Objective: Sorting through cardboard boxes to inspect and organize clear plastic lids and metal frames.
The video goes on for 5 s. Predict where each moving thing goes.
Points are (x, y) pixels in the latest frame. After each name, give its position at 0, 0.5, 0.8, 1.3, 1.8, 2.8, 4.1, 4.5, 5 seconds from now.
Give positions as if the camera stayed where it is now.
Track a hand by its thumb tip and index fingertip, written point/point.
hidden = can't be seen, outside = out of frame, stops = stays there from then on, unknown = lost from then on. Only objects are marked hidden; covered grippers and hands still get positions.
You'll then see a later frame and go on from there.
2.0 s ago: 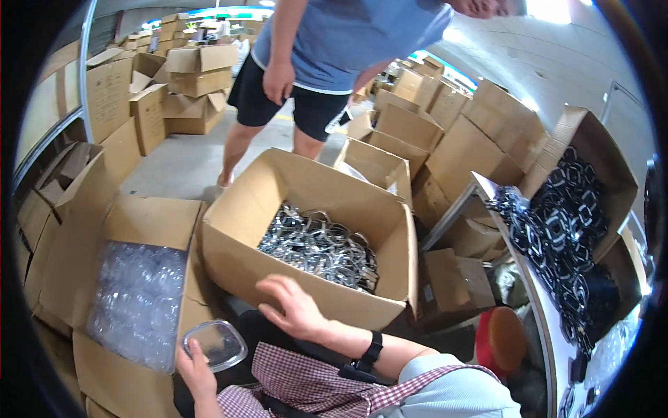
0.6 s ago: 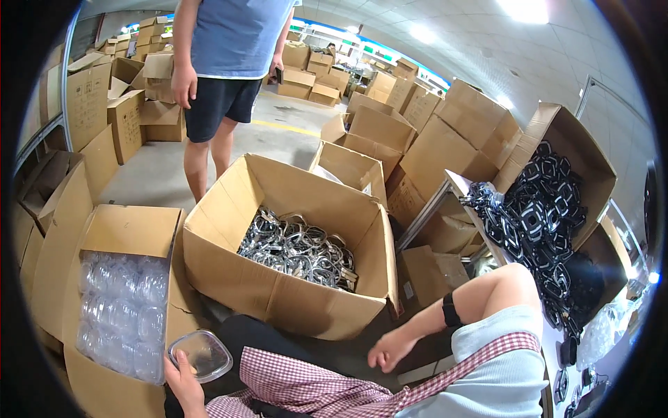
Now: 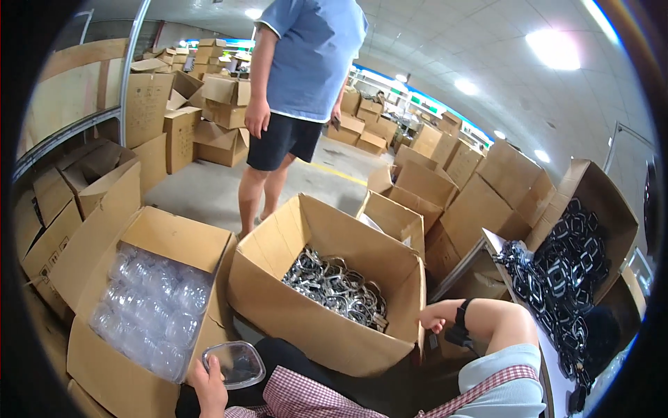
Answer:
clear plastic lid with chrome rim: (234, 365) (236, 364) (234, 361) (233, 363) (234, 363) (213, 355) stops
left hand: (213, 358)/(213, 358) (212, 358)/(214, 361) (211, 358)/(206, 353) (211, 357)/(212, 364) (212, 357)/(213, 360) (198, 353)/(190, 351) (192, 354)/(187, 349) stops
right hand: (428, 324)/(417, 324) (422, 382)/(416, 390) (394, 385)/(387, 392) (372, 393)/(363, 396) (371, 397)/(361, 398) (219, 346)/(218, 358) (215, 350)/(218, 364) stops

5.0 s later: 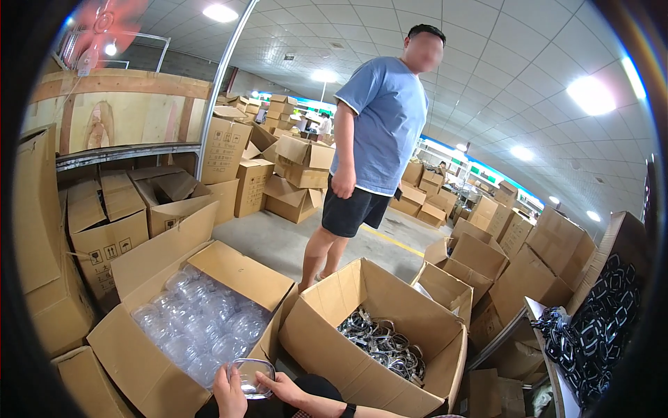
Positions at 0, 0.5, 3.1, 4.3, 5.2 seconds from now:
clear plastic lid with chrome rim: (252, 378) (284, 384) hidden hidden hidden
left hand: (236, 369)/(231, 366) outside/(408, 399) unknown
right hand: (257, 374)/(254, 386) (290, 377)/(288, 388) (241, 410)/(234, 408) (362, 365)/(372, 360) (383, 311)/(378, 312)

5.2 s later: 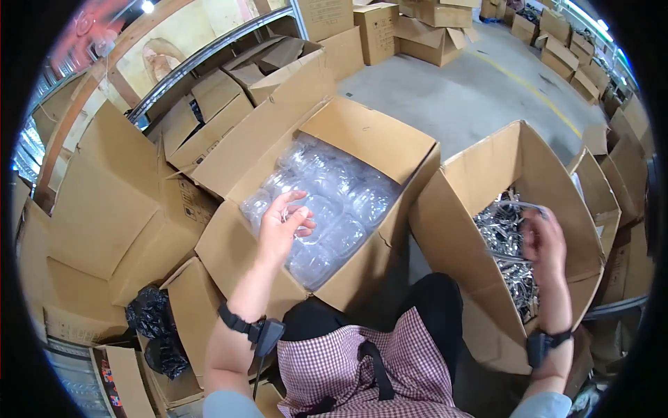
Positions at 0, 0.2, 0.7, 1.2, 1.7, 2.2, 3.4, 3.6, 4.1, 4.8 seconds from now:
clear plastic lid with chrome rim: hidden hidden hidden hidden hidden hidden hidden hidden (260, 408) (306, 378)
clear plastic lid: (311, 216) (336, 243) (359, 255) (369, 248) (363, 250) (363, 254) (343, 271) (316, 286) (223, 402) (307, 386)
chrome metal frame: (516, 232) (419, 231) (359, 246) (370, 247) (363, 250) (363, 254) (344, 271) (317, 286) (223, 402) (307, 386)
left hand: (305, 208)/(304, 196) (323, 228)/(319, 218) (347, 245)/(340, 236) (339, 243)/(339, 220) (345, 245)/(338, 230) (346, 242)/(346, 235) (324, 251)/(314, 251) (296, 270)/(285, 267) (222, 404)/(226, 405) (303, 390)/(302, 390)
right hand: (543, 221)/(537, 218) (440, 209)/(433, 211) (394, 227)/(373, 231) (381, 238)/(383, 234) (376, 244)/(378, 237) (376, 245)/(376, 238) (353, 264)/(356, 259) (326, 282)/(332, 279) (238, 380)/(231, 375) (282, 357)/(276, 355)

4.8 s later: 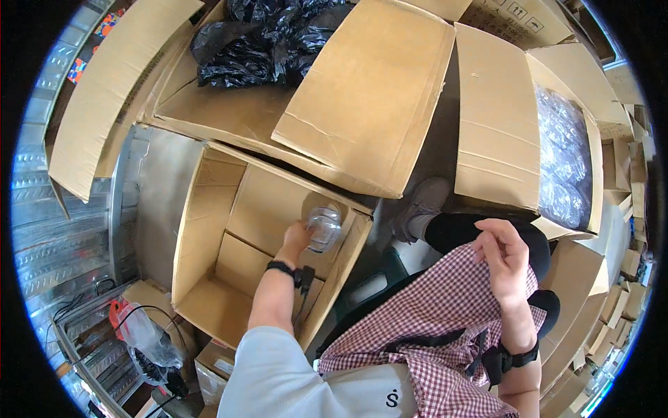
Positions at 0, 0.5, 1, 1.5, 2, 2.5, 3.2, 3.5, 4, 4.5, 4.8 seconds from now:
clear plastic lid with chrome rim: (326, 222) (382, 201) (539, 211) (553, 260) (525, 257) (500, 267) (493, 256) (474, 247) (409, 225) (414, 225) (352, 184)
clear plastic lid: (322, 231) (361, 256) (532, 304) (536, 278) (528, 212) (515, 277) (498, 257) (483, 252) (410, 224) (420, 228) (349, 180)
chrome metal frame: (322, 231) (361, 256) (532, 304) (536, 278) (528, 212) (515, 277) (498, 257) (483, 252) (412, 226) (420, 228) (349, 180)
left hand: (315, 231)/(309, 228) (356, 242)/(361, 234) (528, 286)/(533, 276) (540, 260)/(544, 239) (531, 206)/(522, 200) (533, 256)/(524, 248) (511, 231)/(502, 219) (495, 226)/(488, 196) (403, 197)/(398, 193) (413, 219)/(404, 188) (340, 191)/(335, 160)
right hand: (486, 237)/(479, 227) (427, 255)/(424, 217) (553, 230)/(552, 218) (566, 281)/(560, 254) (553, 274)/(550, 257) (535, 262)/(514, 253) (548, 224)/(501, 246) (548, 210)/(485, 234) (505, 218)/(442, 197) (493, 209)/(446, 188) (494, 208)/(459, 191)

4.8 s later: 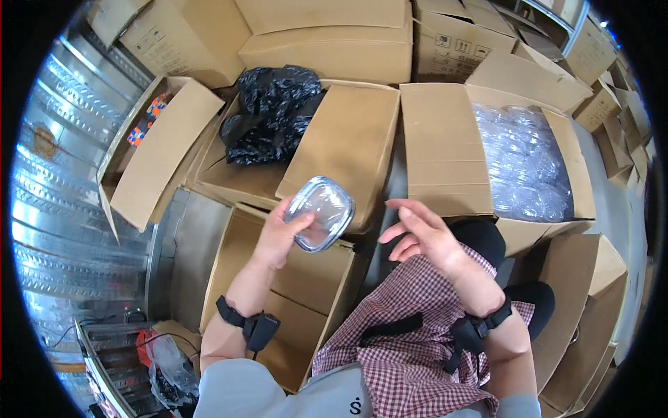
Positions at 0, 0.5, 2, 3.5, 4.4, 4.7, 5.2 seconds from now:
clear plastic lid with chrome rim: (322, 215) (314, 266) hidden hidden hidden hidden hidden
clear plastic lid: (319, 213) (314, 265) hidden hidden hidden hidden hidden
chrome metal frame: (319, 213) (314, 265) hidden hidden hidden hidden hidden
chrome metal frame: hidden hidden hidden (571, 250) (554, 235) stops
left hand: (312, 219)/(311, 202) (311, 270)/(308, 264) (503, 168)/(513, 151) (564, 222)/(567, 229) (555, 216)/(550, 213) (556, 218)/(552, 212) (557, 224)/(556, 216)
right hand: (408, 208)/(393, 207) (475, 236)/(468, 221) (542, 348)/(550, 344) (585, 267)/(593, 249) (571, 244)/(567, 240) (572, 244)/(569, 235) (558, 244)/(557, 241)

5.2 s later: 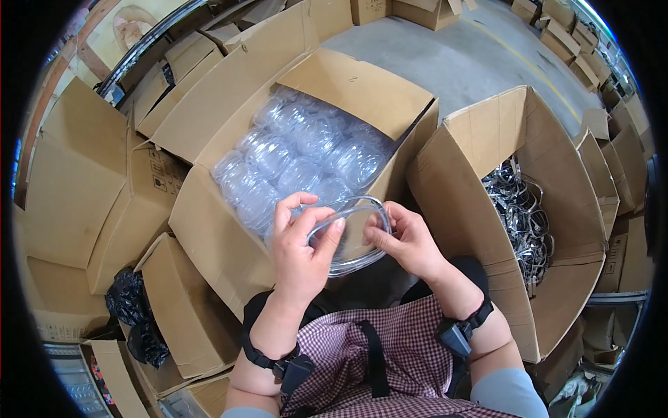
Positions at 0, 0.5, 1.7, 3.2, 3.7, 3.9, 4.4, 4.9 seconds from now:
clear plastic lid with chrome rim: hidden hidden hidden (277, 370) (277, 370) (277, 370) (277, 370) (290, 363)
clear plastic lid: hidden hidden hidden (277, 369) (277, 369) (277, 369) (277, 369) (289, 362)
chrome metal frame: hidden hidden hidden (277, 369) (277, 369) (277, 369) (277, 369) (289, 362)
clear plastic lid: (347, 239) (358, 226) (359, 238) (352, 218) (175, 371) (220, 394) (248, 383) (267, 338)
chrome metal frame: (350, 234) (358, 225) (359, 238) (352, 218) (175, 371) (220, 394) (248, 383) (267, 338)
left hand: (338, 224)/(328, 218) (334, 226)/(324, 216) (339, 223)/(336, 215) (315, 227)/(307, 223) (172, 385)/(168, 383) (224, 400)/(221, 396) (248, 389)/(244, 386) (290, 364)/(277, 361)
right hand: (367, 234)/(369, 225) (378, 221)/(387, 218) (369, 220)/(373, 226) (357, 211)/(357, 213) (177, 367)/(180, 359) (209, 369)/(198, 359) (257, 399)/(249, 383) (270, 345)/(270, 338)

